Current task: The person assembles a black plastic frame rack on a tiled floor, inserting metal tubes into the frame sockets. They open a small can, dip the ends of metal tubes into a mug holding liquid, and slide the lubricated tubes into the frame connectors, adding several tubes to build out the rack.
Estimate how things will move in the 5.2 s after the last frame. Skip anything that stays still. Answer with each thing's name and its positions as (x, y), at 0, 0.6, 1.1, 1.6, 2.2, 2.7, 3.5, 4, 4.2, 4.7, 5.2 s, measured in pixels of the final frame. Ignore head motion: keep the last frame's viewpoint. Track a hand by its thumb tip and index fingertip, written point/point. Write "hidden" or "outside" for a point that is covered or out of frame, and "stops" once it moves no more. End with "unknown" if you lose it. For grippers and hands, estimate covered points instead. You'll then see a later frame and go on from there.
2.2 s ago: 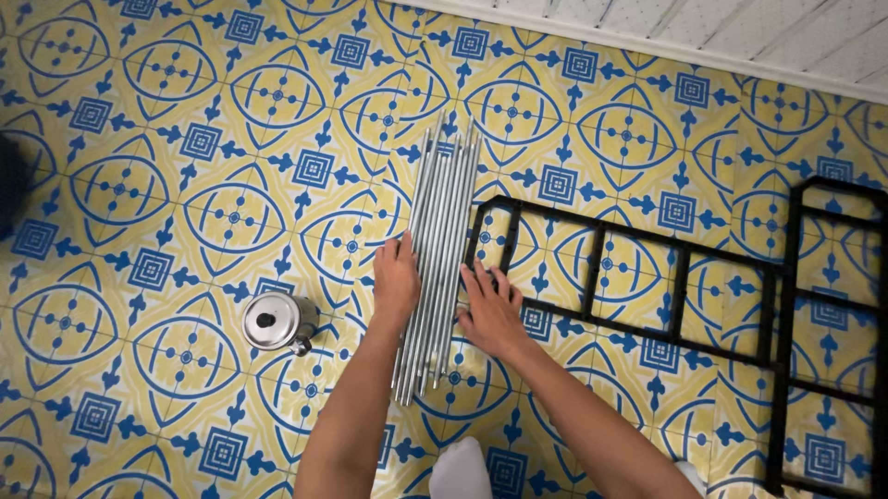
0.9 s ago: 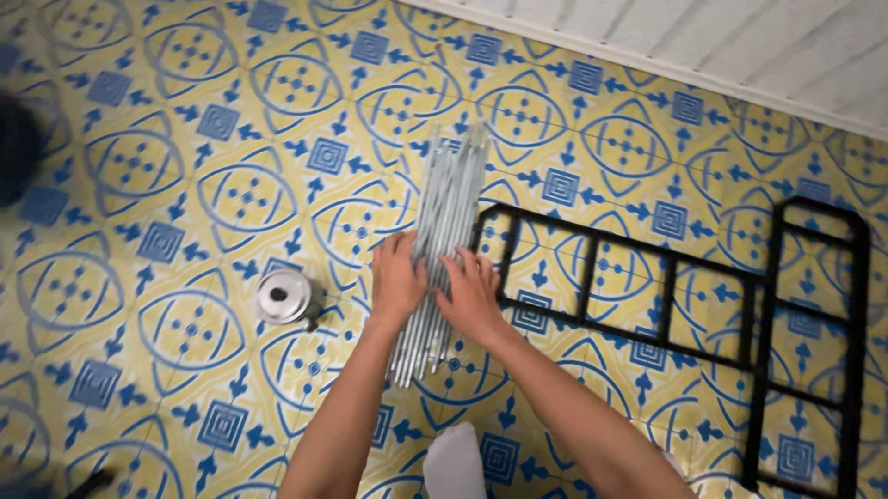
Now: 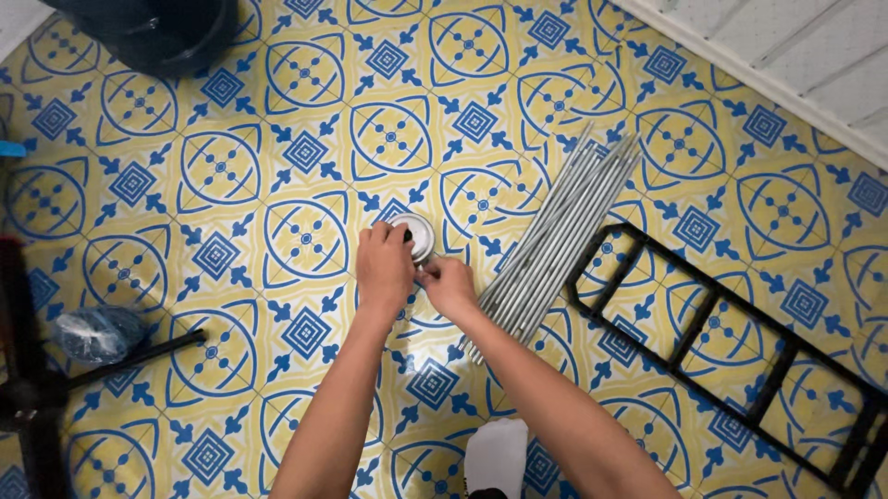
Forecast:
steel mug with dark interior: (418, 249) (439, 240) (474, 234) (524, 216) (692, 193) (722, 199) (730, 200) stops
silver metal tube: hidden hidden hidden hidden hidden hidden hidden hidden (533, 224) (674, 139) outside
left hand: (411, 244)/(407, 226) (390, 225)/(387, 216) (395, 255)/(406, 252) (507, 253)/(495, 189) (688, 231)/(681, 163) (706, 226)/(708, 167) (619, 199)/(615, 175) (529, 213)/(524, 203) (521, 208)/(518, 199) (658, 181)/(649, 167) (764, 201)/(757, 183)
right hand: (419, 275)/(426, 275) (451, 272)/(455, 274) (490, 266)/(487, 268) (551, 243)/(547, 249) (714, 226)/(715, 229) (746, 222)/(749, 223) (662, 232)/(668, 202) (612, 244)/(607, 219) (610, 244)/(604, 222) (649, 212)/(652, 204) (796, 194)/(797, 191)

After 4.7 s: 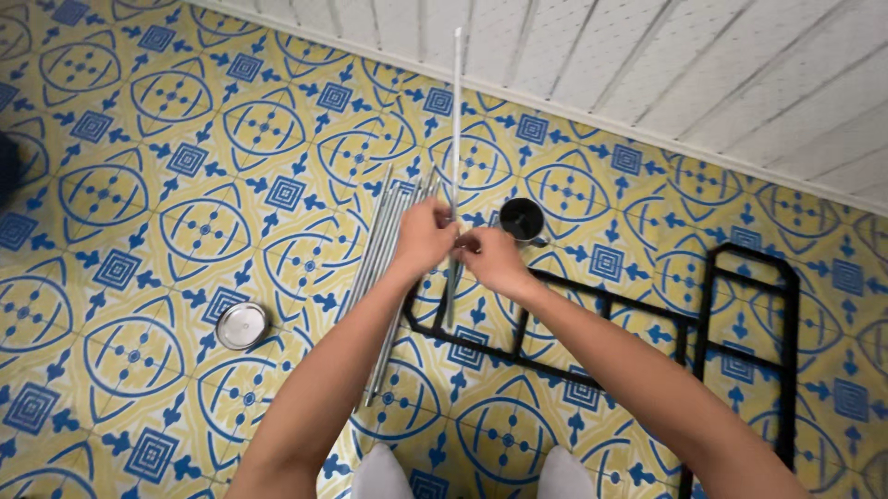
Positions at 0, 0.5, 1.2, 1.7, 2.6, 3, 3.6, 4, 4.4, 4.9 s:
silver metal tube: (455, 187) (591, 149) (616, 133) (611, 139) (655, 119) (709, 152) (602, 139) (514, 190) (538, 193) (572, 94)
left hand: (456, 224)/(447, 214) (533, 222)/(525, 208) (492, 237)/(485, 220) (493, 237)/(488, 220) (490, 237)/(485, 220) (470, 234)/(476, 216) (502, 216)/(506, 195) (498, 208)/(513, 180) (480, 210)/(483, 205) (542, 181)/(537, 177)
right hand: (455, 251)/(459, 244) (552, 212)/(555, 209) (556, 190)/(558, 184) (552, 191)/(554, 186) (577, 177)/(580, 172) (614, 177)/(614, 181) (583, 179)/(587, 170) (551, 219)/(547, 214) (561, 214)/(552, 194) (554, 224)/(558, 205)

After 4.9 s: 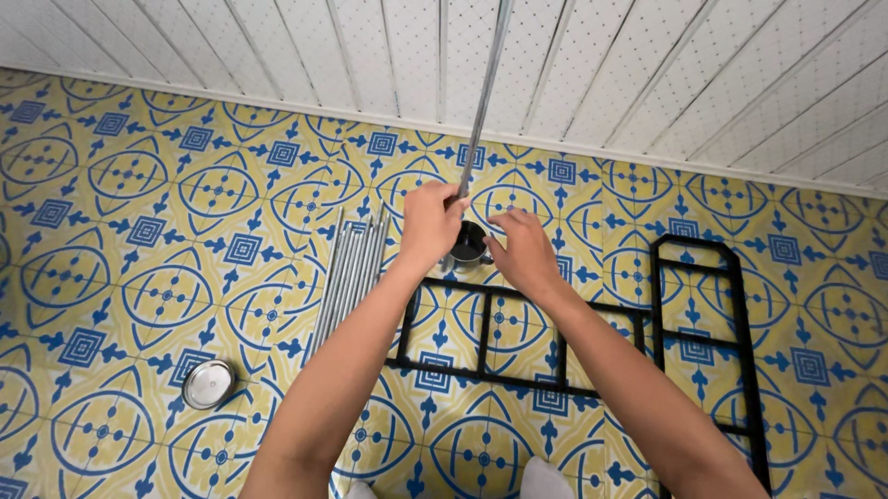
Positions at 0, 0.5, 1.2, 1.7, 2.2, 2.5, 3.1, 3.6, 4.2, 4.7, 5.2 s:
silver metal tube: (480, 118) (443, 116) (465, 158) (448, 142) (359, 140) (336, 148) (482, 159) (665, 184) (811, 234) (795, 248) (790, 254)
left hand: (467, 201)/(462, 198) (461, 183)/(459, 177) (466, 208)/(467, 199) (460, 196)/(460, 189) (415, 191)/(409, 185) (405, 188)/(402, 188) (505, 195)/(498, 195) (638, 248)/(633, 231) (605, 326)/(604, 301) (578, 345)/(570, 312) (576, 347)/(569, 316)
right hand: (487, 241)/(489, 222) (496, 266)/(491, 236) (499, 276)/(492, 248) (501, 264)/(497, 239) (501, 257)/(499, 236) (501, 237)/(498, 225) (509, 225)/(507, 213) (643, 256)/(647, 249) (708, 286)/(710, 281) (700, 289)/(699, 284) (701, 294)/(698, 289)

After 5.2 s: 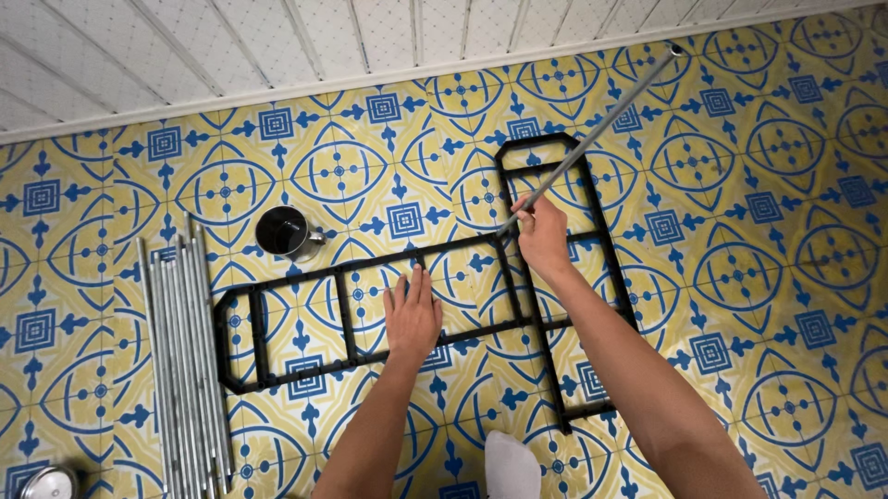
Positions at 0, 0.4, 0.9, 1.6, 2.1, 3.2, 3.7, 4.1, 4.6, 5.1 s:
silver metal tube: (583, 147) (583, 146) (575, 144) (559, 144) (550, 144) (559, 153) stops

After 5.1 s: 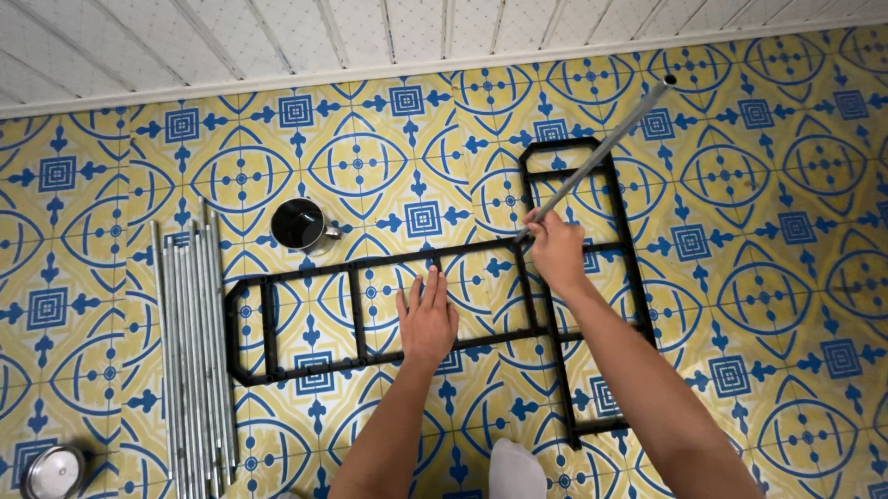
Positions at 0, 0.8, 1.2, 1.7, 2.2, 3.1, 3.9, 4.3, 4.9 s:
silver metal tube: (590, 165) (585, 156) (589, 150) (590, 164) (426, 286) stops
left hand: (450, 304)/(440, 275) (449, 304)/(439, 276) (449, 306)/(440, 277) (449, 305)/(440, 276) (386, 282)/(389, 245) (215, 374)/(208, 361) (236, 394)/(224, 390) (230, 391)/(230, 393) (232, 388)/(232, 393)
right hand: (532, 221)/(529, 217) (531, 217)/(527, 217) (531, 215)/(530, 212) (521, 227)/(538, 214) (445, 295)/(454, 278) (262, 366)/(235, 349) (268, 374)/(258, 353) stops

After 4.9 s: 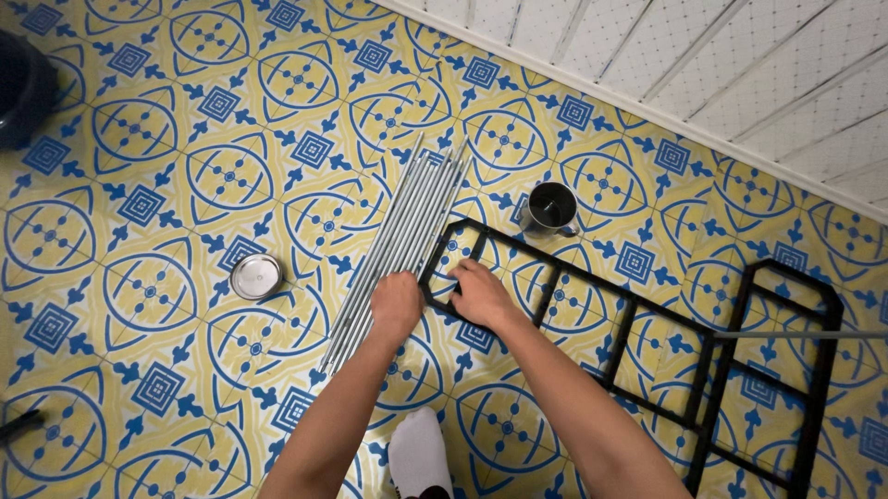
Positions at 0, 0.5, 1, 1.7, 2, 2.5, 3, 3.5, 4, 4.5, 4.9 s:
silver metal tube: hidden (424, 266) (537, 178) (708, 116) (667, 144) (665, 145) (653, 145) (656, 144) (769, 166) (753, 200) (655, 217)
left hand: (413, 291)/(409, 294) (414, 291)/(404, 284) (476, 250)/(477, 239) (507, 259)/(509, 230) (492, 281)/(497, 245) (490, 278)/(495, 243) (491, 278)/(496, 244) (490, 279)/(495, 244) (507, 267)/(502, 237) (507, 261)/(503, 235) (550, 226)/(549, 217)
right hand: (453, 296)/(452, 273) (454, 293)/(453, 273) (496, 225)/(493, 223) (616, 170)/(617, 167) (603, 182)/(600, 180) (602, 182)/(600, 180) (596, 183)/(595, 183) (596, 182)/(596, 181) (666, 180)/(665, 179) (674, 198)/(670, 199) (635, 206)/(625, 205)

